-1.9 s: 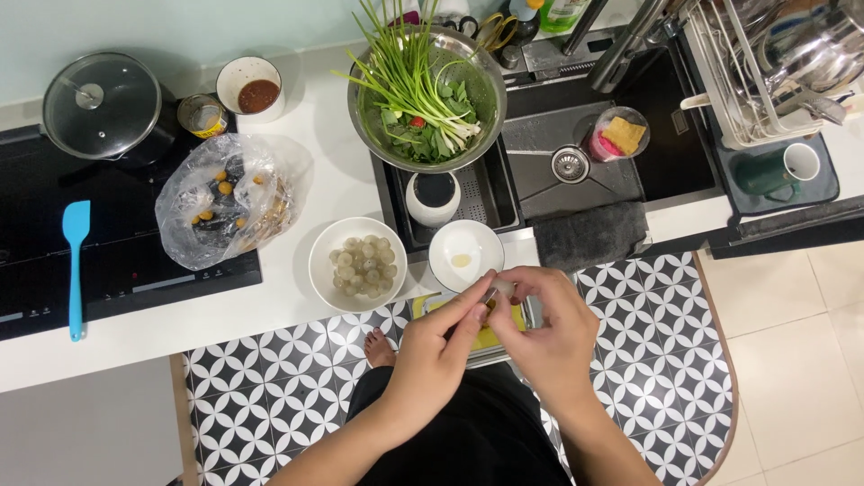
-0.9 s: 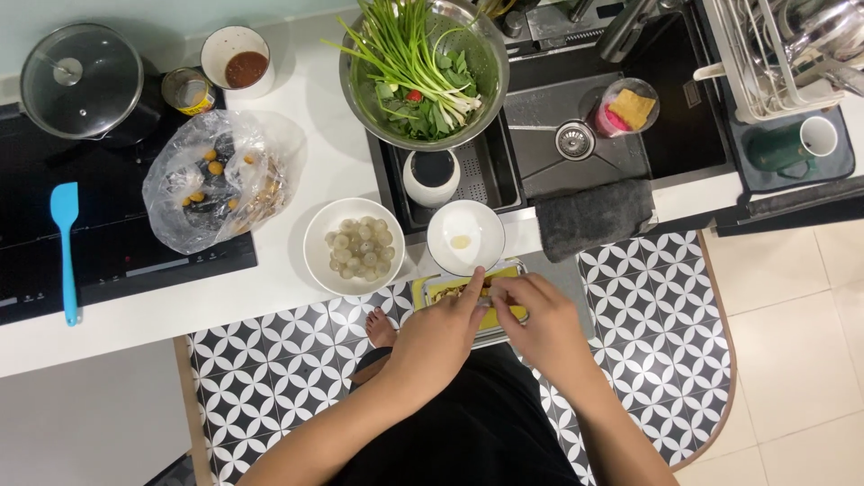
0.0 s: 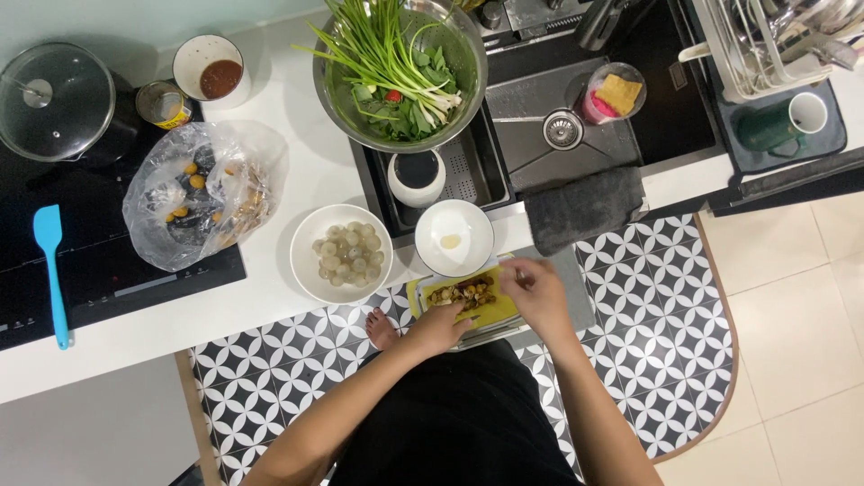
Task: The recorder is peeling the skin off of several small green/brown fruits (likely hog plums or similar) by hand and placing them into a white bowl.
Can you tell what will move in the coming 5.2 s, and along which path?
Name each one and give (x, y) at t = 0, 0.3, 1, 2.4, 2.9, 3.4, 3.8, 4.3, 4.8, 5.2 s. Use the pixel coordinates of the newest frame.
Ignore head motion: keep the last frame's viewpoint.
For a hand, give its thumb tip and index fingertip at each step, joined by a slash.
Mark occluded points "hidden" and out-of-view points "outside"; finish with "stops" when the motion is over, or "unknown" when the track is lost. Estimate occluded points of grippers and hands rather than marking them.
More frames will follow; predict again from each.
small metal pitting tool: hidden hidden hidden (489, 296) (470, 298) (475, 289) (472, 289) (476, 294) stops
peeled translucent longan: (521, 277) (502, 262) (460, 230) stops
peeled translucent longan: hidden hidden hidden (504, 283) (479, 278) (486, 281) (491, 271) (492, 281) (489, 274) (494, 282)
left hand: (471, 322)/(462, 315) (468, 325)/(462, 318) (465, 328)/(470, 302) (485, 311)/(495, 272) (466, 315)/(467, 265) (473, 310)/(477, 267) (471, 309)/(476, 255) (476, 309)/(481, 262) (470, 311)/(474, 258) (474, 311)/(479, 267)
right hand: (504, 283)/(502, 271) (462, 243)/(462, 222) (324, 258)/(321, 234) (500, 298)/(511, 274) (483, 294)/(479, 256) (484, 288)/(495, 265) (499, 279)/(496, 253) (491, 286)/(492, 266) (491, 283)/(496, 260) (490, 289)/(486, 257)

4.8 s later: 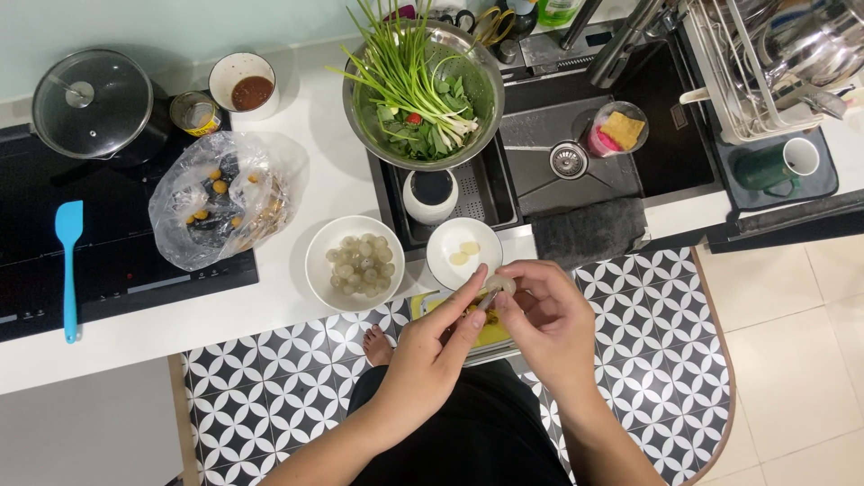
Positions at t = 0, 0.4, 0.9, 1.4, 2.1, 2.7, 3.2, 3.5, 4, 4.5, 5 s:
small metal pitting tool: (486, 301) (490, 305) (480, 301) hidden hidden hidden hidden hidden hidden hidden (495, 321)
peeled translucent longan: (501, 286) (506, 293) (499, 293) (505, 324) (492, 327) (489, 323) (468, 258) (470, 262) (473, 268) stops
peeled translucent longan: hidden hidden hidden hidden hidden hidden hidden hidden hidden (460, 281) (506, 305)
left hand: (481, 321)/(487, 271) (485, 322)/(491, 280) (476, 319)/(479, 273) (493, 338)/(506, 307) (482, 331)/(492, 318) (477, 324)/(477, 303) (474, 340)/(469, 333) (469, 347)/(465, 335) (468, 347)/(478, 328) (447, 325)/(453, 319) (491, 340)/(499, 293)
right hand: (502, 295)/(507, 274) (501, 302)/(498, 270) (505, 303)/(500, 276) (506, 318)/(501, 317) (501, 320)/(495, 323) (494, 314)/(492, 318) (469, 267)/(463, 255) (456, 257)/(448, 239) (356, 279)/(356, 253) (468, 290)/(458, 270) (512, 319)/(516, 292)

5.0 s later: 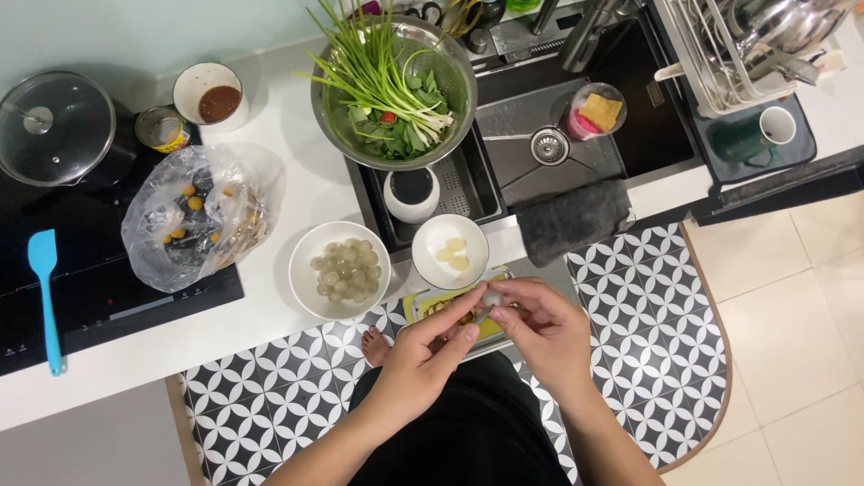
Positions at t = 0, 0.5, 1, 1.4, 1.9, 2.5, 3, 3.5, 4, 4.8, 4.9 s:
left hand: (476, 335)/(482, 287) (483, 327)/(489, 290) (473, 326)/(475, 275) (474, 324)/(478, 282) (471, 325)/(471, 276) (475, 322)/(480, 280) (474, 323)/(473, 272) (477, 320)/(482, 276) (478, 316)/(483, 277) (477, 322)/(480, 285) (478, 320)/(483, 285)
right hand: (498, 312)/(499, 284) (493, 307)/(500, 292) (489, 302)/(485, 272) (486, 304)/(488, 276) (489, 299)/(493, 275) (487, 295)/(491, 277) (491, 294)/(483, 268) (489, 290)/(494, 272) (495, 297)/(495, 275) stops

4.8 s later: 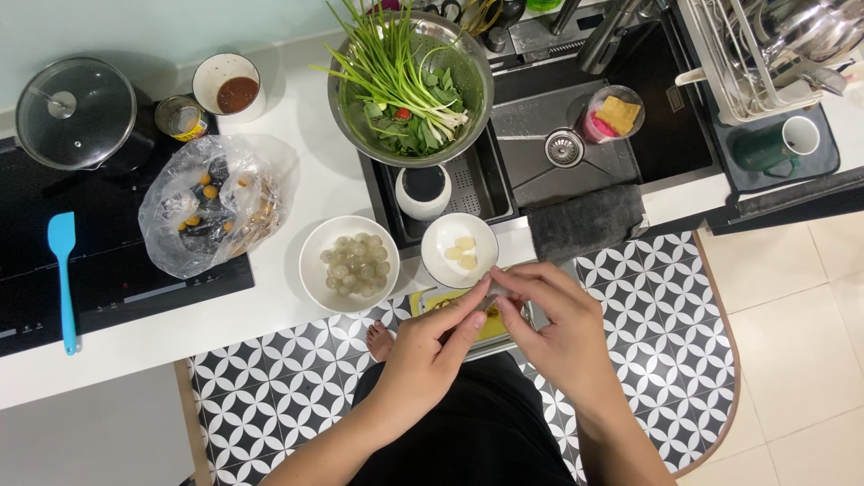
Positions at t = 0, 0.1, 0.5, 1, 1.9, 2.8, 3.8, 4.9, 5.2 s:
peeled translucent longan: (498, 290) (500, 291) (489, 285) (488, 298) (482, 319) (444, 252) hidden (456, 262) (456, 262)
peeled translucent longan: hidden hidden hidden hidden hidden hidden (460, 269) (503, 276) (494, 283)
left hand: (482, 322)/(487, 285) (483, 320)/(489, 285) (471, 312)/(477, 273) (477, 326)/(480, 280) (475, 326)/(484, 304) (457, 336)/(451, 335) (434, 316)/(439, 304) (483, 310)/(486, 267) (480, 315)/(484, 271)
right hand: (500, 302)/(496, 270) (498, 303)/(496, 273) (495, 301)/(495, 271) (491, 305)/(488, 286) (493, 311)/(487, 314) (444, 269)/(443, 258) (465, 276)/(464, 256) (504, 285)/(503, 263) (498, 294)/(498, 268)

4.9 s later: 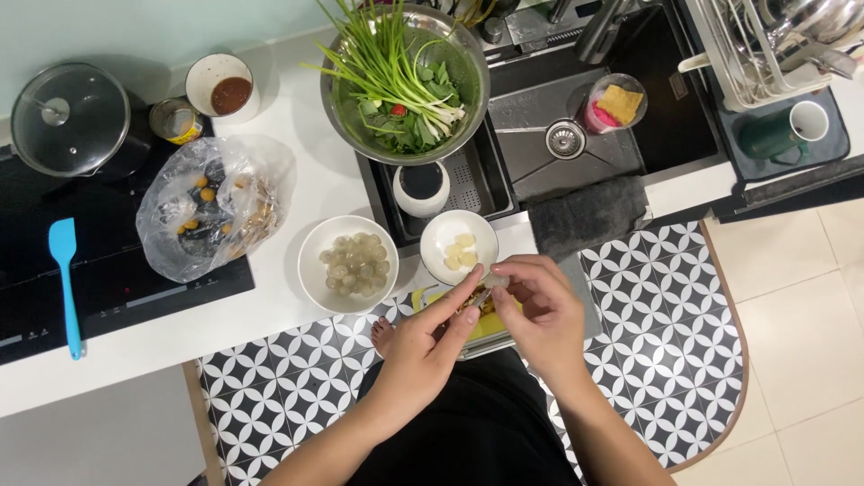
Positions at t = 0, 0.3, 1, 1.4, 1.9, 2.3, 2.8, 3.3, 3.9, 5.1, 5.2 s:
small metal pitting tool: (481, 298) (477, 302) (483, 302) (481, 304) (474, 304) (477, 305) (474, 299) (458, 299) hidden hidden hidden
peeled translucent longan: (495, 281) (487, 288) (497, 286) (492, 290) (488, 289) (488, 293) (486, 292) (471, 292) (509, 305) (446, 241) (446, 241)
left hand: (475, 316)/(478, 271) (473, 320)/(477, 276) (478, 323)/(479, 272) (477, 323)/(481, 278) (472, 321)/(473, 276) (473, 324)/(476, 276) (468, 316)/(472, 279) (452, 326)/(455, 274) (470, 333)/(471, 302) (442, 346)/(447, 335) (443, 348)/(448, 340)
right hand: (497, 290)/(495, 268) (491, 299)/(491, 273) (497, 294)/(499, 275) (493, 301)/(491, 276) (489, 300)/(490, 280) (487, 303)/(485, 278) (484, 299)/(489, 278) (476, 304)/(473, 281) (498, 308)/(496, 301) (334, 281)/(327, 259) (337, 275)/(329, 259)

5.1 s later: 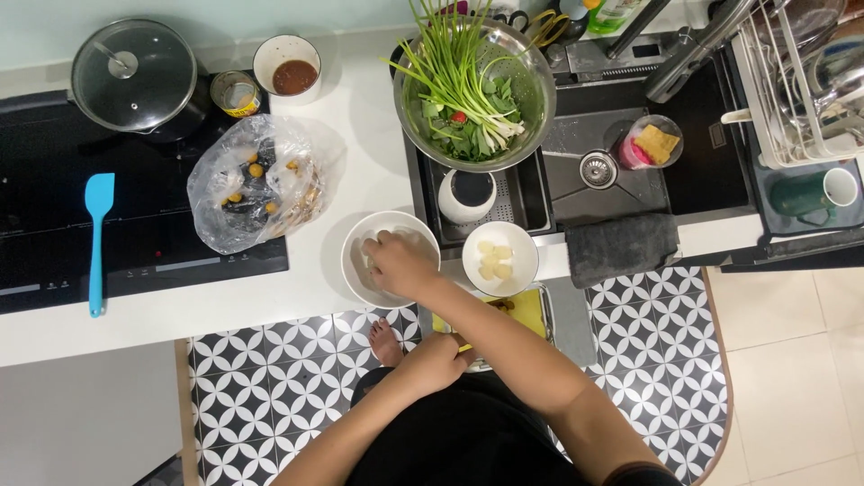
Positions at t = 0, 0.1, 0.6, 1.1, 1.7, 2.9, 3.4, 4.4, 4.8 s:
small metal pitting tool: hidden hidden (498, 308) (539, 318) (531, 309) (539, 315) (542, 314) (544, 308) (545, 315)
peeled translucent longan: hidden (374, 257) (522, 295) (551, 306) (549, 293) (549, 298) (554, 299) (551, 303) (557, 299)
left hand: (476, 352)/(479, 341) (477, 354)/(480, 347) (492, 323)/(500, 290) (536, 331)/(544, 290) (526, 329)/(528, 283) (535, 331)/(539, 282) (535, 329)/(542, 285) (537, 326)/(543, 287) (542, 333)/(544, 285)
right hand: (373, 273)/(369, 250) (378, 268)/(373, 250) (523, 308)/(521, 284) (551, 320)/(557, 300) (547, 306)/(550, 276) (553, 310)/(553, 280) (558, 309)/(558, 281) (553, 308)/(557, 290) (557, 312)/(557, 281)

